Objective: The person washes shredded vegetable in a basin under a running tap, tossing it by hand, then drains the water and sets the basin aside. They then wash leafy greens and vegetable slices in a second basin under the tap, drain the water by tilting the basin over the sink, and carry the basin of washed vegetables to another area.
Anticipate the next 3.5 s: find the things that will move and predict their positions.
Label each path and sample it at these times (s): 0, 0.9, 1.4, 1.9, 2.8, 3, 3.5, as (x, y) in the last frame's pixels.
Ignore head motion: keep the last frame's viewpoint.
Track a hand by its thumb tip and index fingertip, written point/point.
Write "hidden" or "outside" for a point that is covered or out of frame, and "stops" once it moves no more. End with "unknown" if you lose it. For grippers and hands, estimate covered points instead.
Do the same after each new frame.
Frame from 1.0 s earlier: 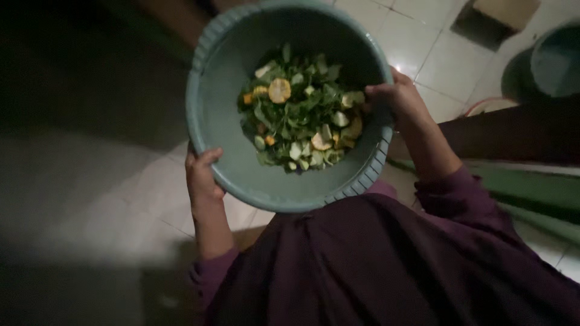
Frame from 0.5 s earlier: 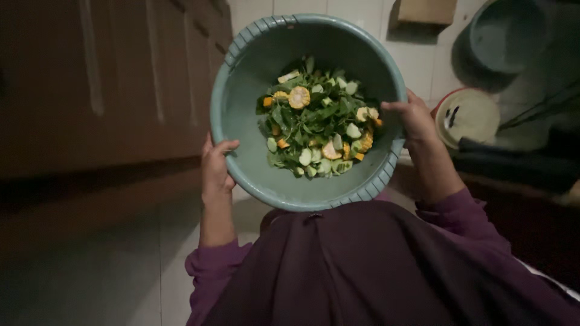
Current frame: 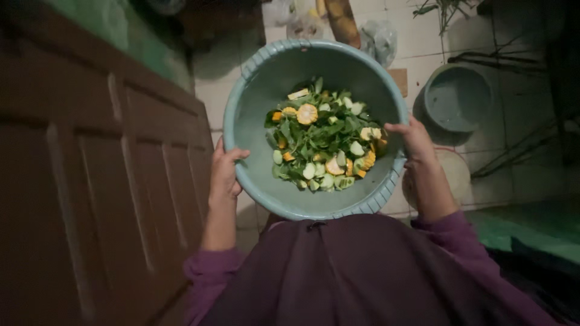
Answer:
teal plastic basin of chopped vegetables: (316, 129) outside outside outside outside outside outside
left hand: (245, 152)/(239, 128) outside outside outside outside outside outside
right hand: (389, 127)/(388, 111) outside outside outside outside outside outside

